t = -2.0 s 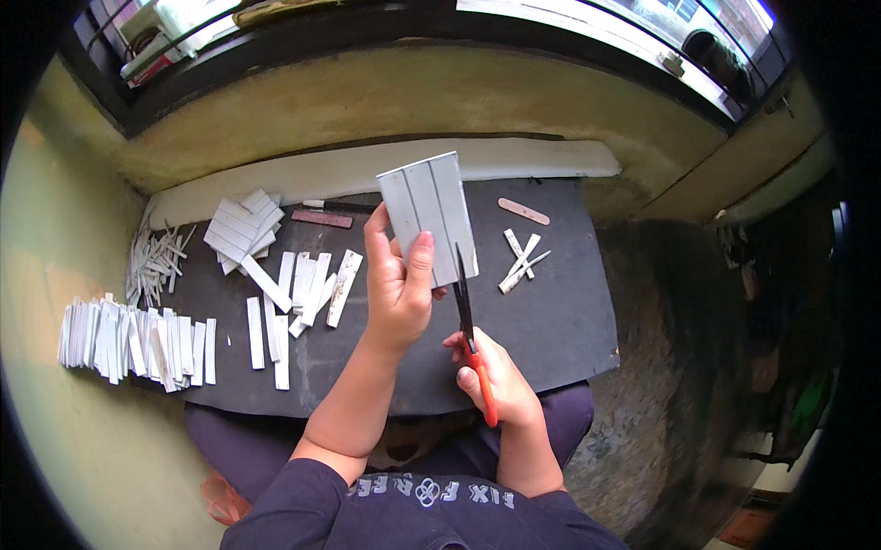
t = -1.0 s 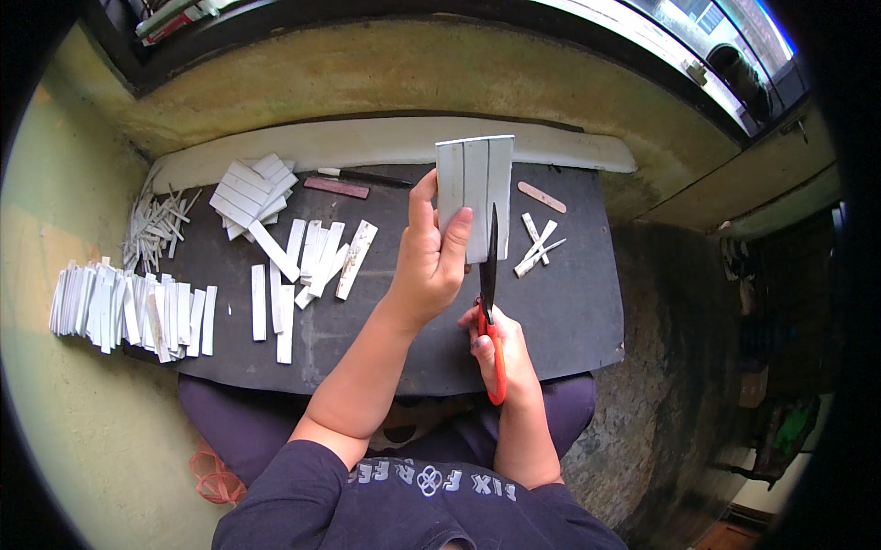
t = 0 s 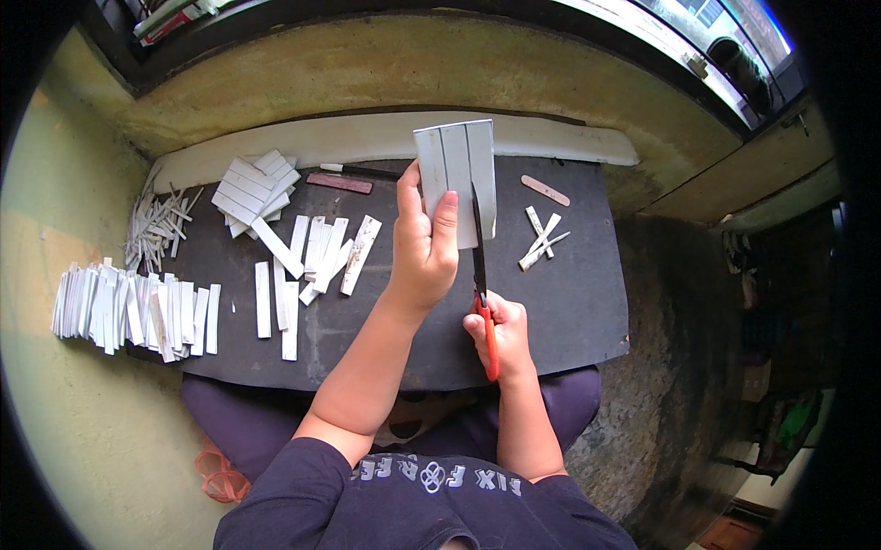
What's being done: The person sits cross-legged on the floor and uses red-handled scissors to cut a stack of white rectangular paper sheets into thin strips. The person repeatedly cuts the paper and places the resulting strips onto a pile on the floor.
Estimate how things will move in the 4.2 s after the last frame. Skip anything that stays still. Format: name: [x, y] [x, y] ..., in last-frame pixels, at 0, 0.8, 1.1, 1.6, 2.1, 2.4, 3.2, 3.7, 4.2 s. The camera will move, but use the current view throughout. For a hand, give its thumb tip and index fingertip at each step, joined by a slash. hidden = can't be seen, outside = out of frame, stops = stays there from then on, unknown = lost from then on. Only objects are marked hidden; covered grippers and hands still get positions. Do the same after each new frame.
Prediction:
red-handled scissors: [482, 291] [469, 301] [469, 309] [488, 306] [485, 298] [484, 296] [478, 291] [477, 300] [497, 300]
white lined paper sheet: [457, 183] [428, 196] [425, 205] [465, 231] [464, 228] [463, 227] [457, 221] [449, 235] [475, 258]
left hand: [453, 197]/[433, 158] [409, 178]/[413, 155] [407, 176]/[409, 177] [457, 204]/[446, 207] [452, 202]/[456, 194] [453, 199]/[447, 203] [447, 194]/[444, 200] [438, 191]/[432, 201] [474, 214]/[464, 221]
right hand: [454, 317]/[481, 324] [443, 323]/[476, 333] [449, 330]/[471, 339] [464, 332]/[471, 328] [467, 321]/[471, 331] [459, 318]/[474, 333] [448, 312]/[473, 326] [459, 316]/[473, 341] [471, 319]/[482, 330]

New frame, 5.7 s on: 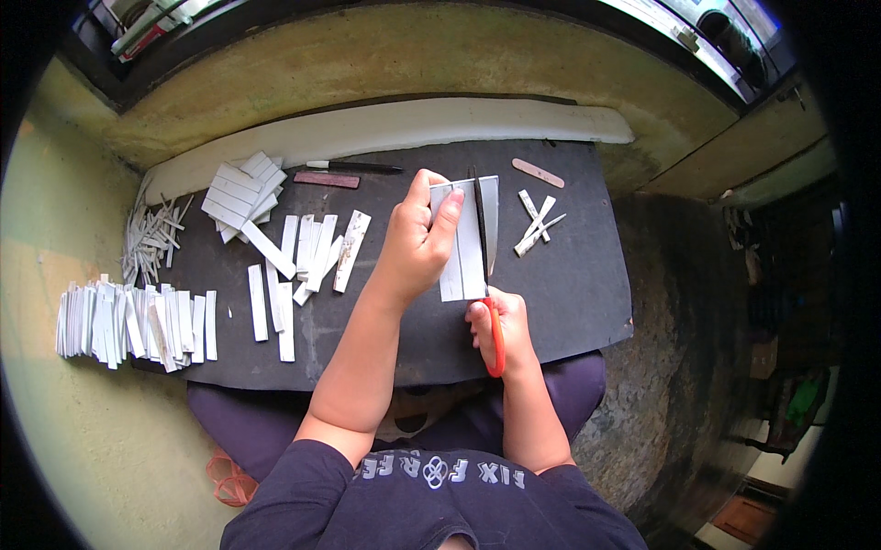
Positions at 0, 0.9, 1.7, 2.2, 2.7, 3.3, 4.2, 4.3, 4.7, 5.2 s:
red-handled scissors: [487, 283] [472, 280] [357, 301] [383, 302] [456, 283] [439, 287] [431, 299] [412, 315] [340, 370] [314, 358]
white lined paper sheet: [460, 239] [439, 234] [253, 299] [333, 334] [405, 311] [390, 320] [377, 314] [337, 293] [235, 271] [248, 263]
stained white paper strip: [351, 250] [351, 250] [351, 250] [351, 250] [364, 225] [352, 274] stops
plain white paper strip: hidden [472, 204] [321, 229] [321, 229] [321, 229] [324, 230] [322, 253] stops
left hand: [459, 195]/[449, 202] [443, 206]/[440, 201] [229, 276]/[235, 254] [327, 330]/[319, 284] [376, 247]/[368, 225] [352, 241]/[348, 235] [357, 337]/[367, 333] [324, 324]/[337, 315] [241, 309]/[237, 283] [249, 300]/[243, 279]
right hand: [462, 301]/[468, 315] [452, 298]/[468, 322] [352, 307]/[382, 347] [356, 332]/[363, 333] [423, 302]/[419, 307] [406, 311]/[404, 314] [395, 326]/[396, 322] [386, 347]/[392, 330] [321, 408]/[331, 353] [292, 395]/[310, 343]

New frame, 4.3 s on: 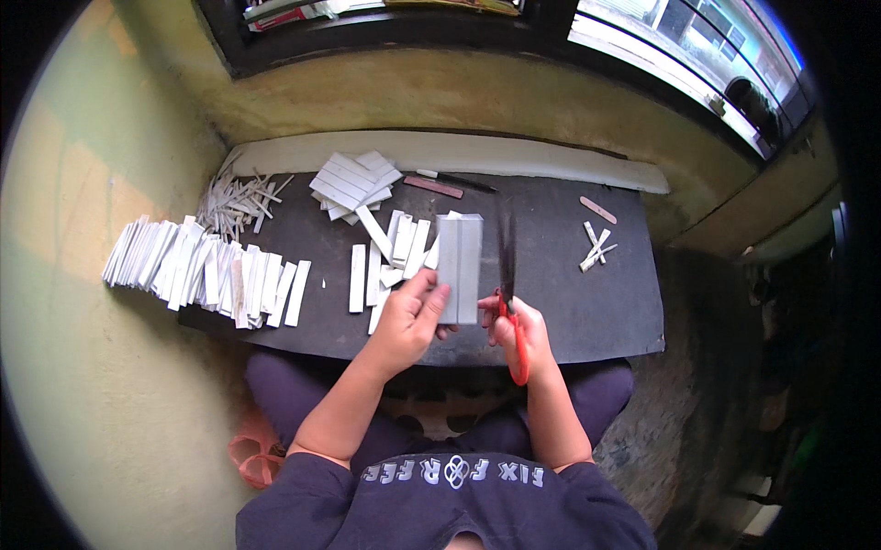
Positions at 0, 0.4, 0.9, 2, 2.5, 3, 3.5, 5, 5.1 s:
red-handled scissors: [508, 300] [441, 340] [420, 325] [421, 314] [419, 308] [417, 304] [417, 303] [422, 317] [422, 316]
white lined paper sheet: [458, 268] [383, 228] [386, 227] [382, 223] [376, 219] [371, 218] [368, 216] [385, 272] [386, 272]
left hand: [445, 291]/[451, 288] [383, 260]/[376, 241] [380, 259]/[373, 243] [379, 251]/[372, 237] [375, 249]/[341, 206] [371, 248]/[341, 204] [368, 246]/[338, 204] [377, 257]/[365, 236] [377, 256]/[365, 236]
right hand: [485, 322]/[486, 313] [421, 370]/[426, 329] [399, 353]/[408, 318] [400, 341]/[406, 322] [395, 337]/[409, 323] [391, 334]/[411, 324] [391, 330]/[419, 327] [403, 339]/[414, 334] [403, 339]/[415, 335]

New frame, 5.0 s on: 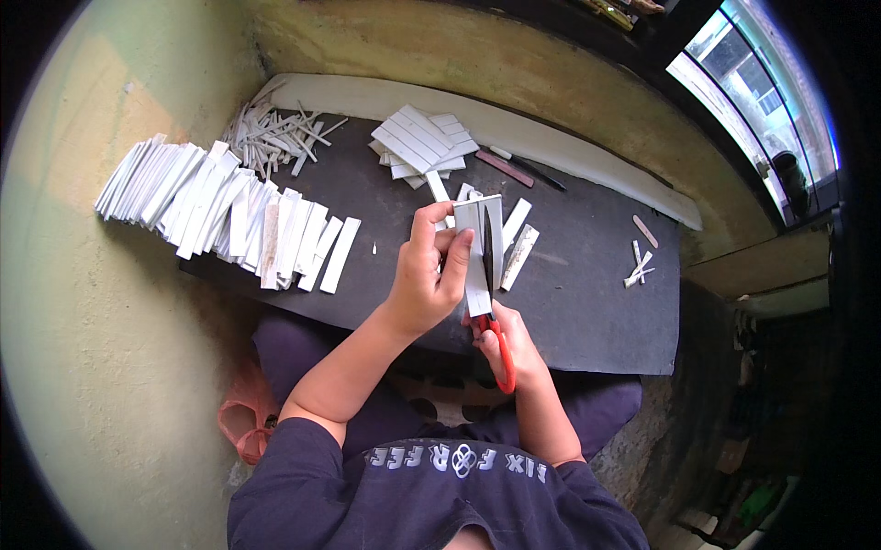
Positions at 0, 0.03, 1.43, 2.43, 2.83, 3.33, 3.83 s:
red-handled scissors: [491, 308] [492, 307] [475, 290] [485, 290] [481, 288] [496, 281] [559, 278]
white lined paper sheet: [474, 256] [474, 256] [456, 242] [469, 266] [467, 264] [447, 246] [435, 212]
left hand: [468, 237]/[456, 210] [468, 236]/[456, 210] [449, 223]/[433, 189] [465, 248]/[455, 215] [465, 245]/[453, 211] [450, 224]/[446, 200] [456, 216]/[426, 182]
right hand: [475, 332]/[472, 323] [475, 331]/[472, 324] [450, 314]/[472, 322] [466, 311]/[474, 314] [460, 309]/[473, 316] [492, 294]/[483, 319] [576, 287]/[533, 309]

